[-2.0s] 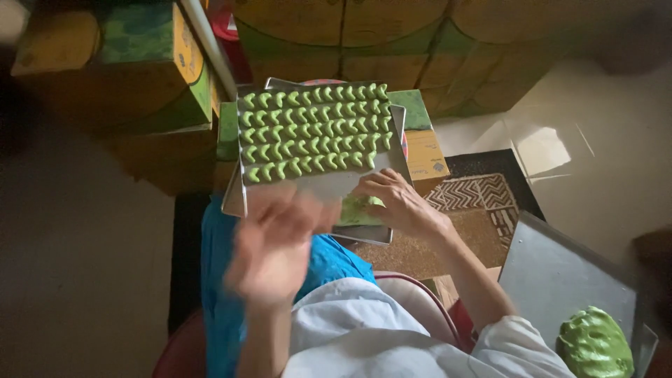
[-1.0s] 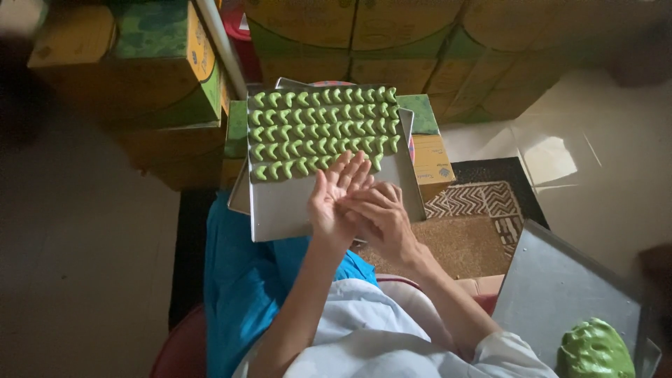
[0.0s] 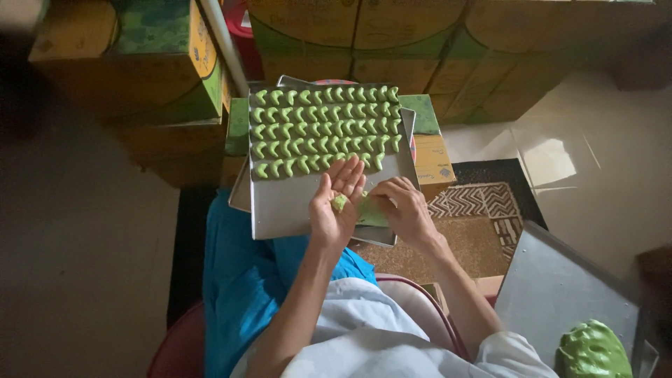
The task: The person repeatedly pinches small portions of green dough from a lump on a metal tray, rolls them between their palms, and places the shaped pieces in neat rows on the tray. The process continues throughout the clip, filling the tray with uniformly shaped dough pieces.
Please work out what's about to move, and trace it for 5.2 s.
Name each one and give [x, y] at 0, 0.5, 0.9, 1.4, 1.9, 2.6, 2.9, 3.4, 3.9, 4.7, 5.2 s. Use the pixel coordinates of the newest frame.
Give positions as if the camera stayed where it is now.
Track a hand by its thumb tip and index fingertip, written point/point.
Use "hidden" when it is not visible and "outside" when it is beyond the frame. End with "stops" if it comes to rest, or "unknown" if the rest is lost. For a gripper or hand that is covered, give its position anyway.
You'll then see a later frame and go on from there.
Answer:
small green dough piece: [339, 202] [344, 210] hidden hidden hidden hidden [332, 216] [347, 198] [358, 190] [397, 161] [389, 162]
left hand: [324, 174]/[342, 159] [318, 171]/[347, 151] [298, 166]/[331, 141] [293, 164]/[328, 137] [293, 164]/[333, 140] [287, 168]/[324, 143] [299, 172]/[338, 150] [317, 172]/[347, 157] [346, 191]/[354, 189] [338, 196]/[338, 181] [333, 196]/[335, 181]
right hand: [375, 198]/[371, 195] [342, 209]/[335, 194] [342, 252]/[320, 197] [345, 267]/[320, 208] [345, 270]/[320, 209] [347, 278]/[318, 216] [357, 237]/[327, 194] [349, 202]/[345, 191] [360, 189]/[357, 175] [399, 159]/[395, 154] [391, 160]/[392, 158]

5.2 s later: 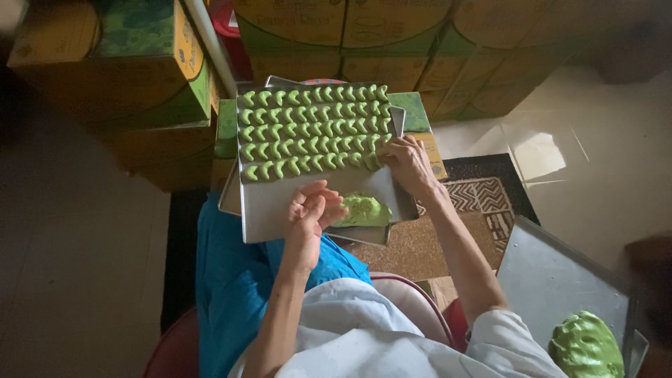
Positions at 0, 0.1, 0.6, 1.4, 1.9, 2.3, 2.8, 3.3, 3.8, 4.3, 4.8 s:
small green dough piece: hidden hidden hidden [384, 195] [356, 196] [345, 202] [344, 203] [335, 200] [338, 202] hidden hidden
left hand: [323, 197]/[324, 182] [322, 197]/[323, 182] [343, 204]/[341, 186] [343, 204]/[341, 186] [336, 196]/[342, 176] [336, 197]/[343, 186] [345, 197]/[355, 197] [332, 197]/[330, 179] [334, 198]/[341, 187] [285, 169]/[317, 145] [277, 167]/[318, 140]
right hand: [380, 158]/[382, 157] [382, 159]/[382, 159] [363, 215]/[359, 201] [385, 195]/[381, 185] [364, 191]/[355, 183] [346, 198]/[332, 181] [347, 202]/[343, 194] [359, 200]/[351, 190] [363, 200]/[354, 180] [315, 245]/[306, 208] [326, 264]/[307, 201]

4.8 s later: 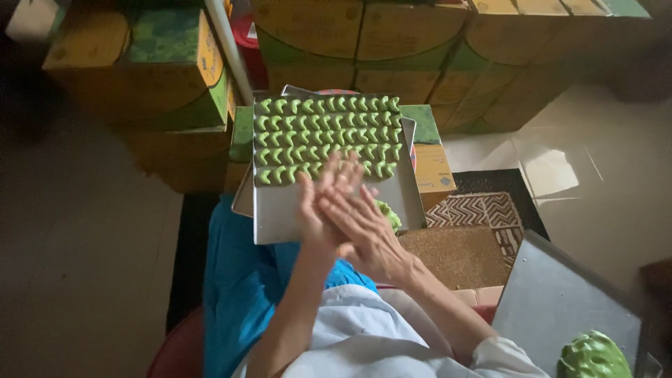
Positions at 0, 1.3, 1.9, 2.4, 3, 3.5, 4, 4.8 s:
small green dough piece: hidden hidden [335, 216] [357, 196] [394, 169] [405, 168] stops
left hand: [292, 170]/[332, 146] [283, 173]/[320, 147] [297, 175]/[335, 154] [348, 181]/[356, 174] [357, 188]/[366, 173] [343, 193]/[347, 182] [333, 189]/[342, 176] [356, 202]/[357, 185]
right hand: [336, 265]/[320, 204] [345, 275]/[321, 218] [355, 224]/[336, 192] [362, 198]/[357, 188] [400, 173]/[402, 169] [403, 167]/[398, 160] [406, 165]/[395, 155] [391, 202]/[381, 198]

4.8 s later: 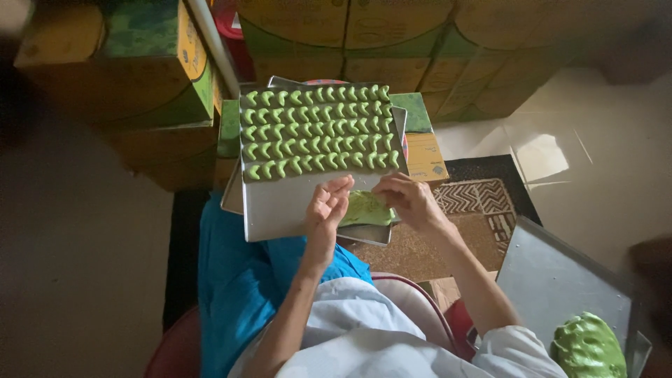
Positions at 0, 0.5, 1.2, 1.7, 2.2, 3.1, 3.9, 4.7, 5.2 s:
small green dough piece: hidden [385, 192] [375, 189] hidden hidden hidden [329, 209] [347, 189] [322, 166]
left hand: [347, 197]/[348, 179] [349, 196]/[349, 180] [340, 183]/[352, 165] [306, 163]/[339, 142] [298, 157]/[337, 136] [300, 167]/[337, 148] [301, 168]/[337, 150] [336, 187]/[350, 191] [306, 199]/[316, 182]
right hand: [383, 195]/[373, 192] [389, 192]/[382, 185] [377, 197]/[373, 175] [331, 226]/[329, 196] [335, 247]/[322, 192] [342, 245]/[318, 196] [330, 210]/[324, 198] [345, 192]/[342, 175] [317, 169]/[314, 159]

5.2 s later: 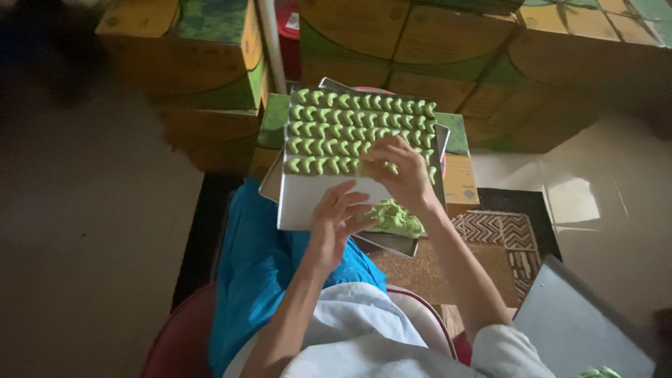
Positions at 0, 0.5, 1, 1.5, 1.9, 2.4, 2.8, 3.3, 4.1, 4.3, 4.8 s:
small green dough piece: [363, 168] [292, 185] stops
small green dough piece: hidden hidden hidden hidden hidden hidden hidden [380, 178] [369, 183] [375, 192] [369, 192]
left hand: [344, 197]/[355, 183] [269, 205]/[263, 191] [286, 211]/[281, 190] [282, 211]/[280, 191] [282, 215]/[280, 192] [282, 217]/[281, 193] [283, 214]/[281, 190] [288, 195]/[292, 179] [365, 194]/[373, 177] [366, 188]/[375, 186] [364, 186]/[376, 185]
right hand: [359, 170]/[358, 160] [287, 189]/[290, 174] [295, 181]/[291, 181] [345, 215]/[344, 210] [354, 229]/[364, 223] [361, 204]/[366, 209] [367, 221]/[355, 204] [373, 192]/[368, 185] [368, 190]/[369, 169] [369, 193]/[365, 184] [369, 197]/[366, 184]

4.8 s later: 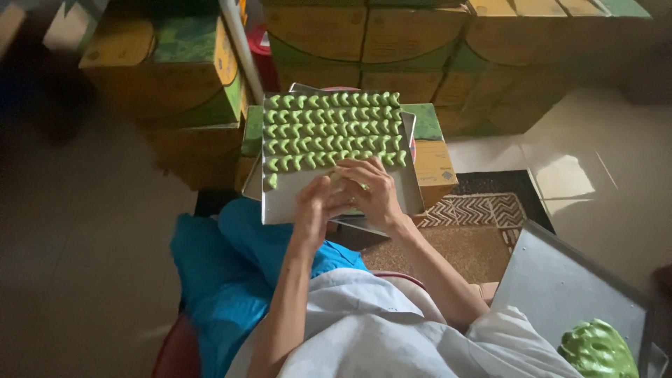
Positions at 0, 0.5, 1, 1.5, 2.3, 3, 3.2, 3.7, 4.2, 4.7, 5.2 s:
small green dough piece: [337, 177] [339, 186] hidden hidden hidden hidden hidden hidden hidden [324, 196] [345, 179]
left hand: [331, 172]/[343, 171] [331, 179]/[346, 182] [280, 174]/[301, 155] [265, 176]/[294, 155] [254, 176]/[293, 150] [277, 151]/[312, 129] [272, 142]/[305, 117] [289, 158]/[323, 136] [284, 162]/[316, 139] [291, 162]/[325, 139] [335, 173]/[343, 172]
right hand: [338, 181]/[333, 171] [337, 189]/[334, 173] [300, 202]/[298, 194] [295, 213]/[291, 200] [304, 243]/[288, 200] [313, 222]/[300, 177] [325, 222]/[309, 179] [332, 227]/[313, 182] [337, 235]/[314, 193] [332, 201]/[325, 183] [350, 177]/[345, 168]

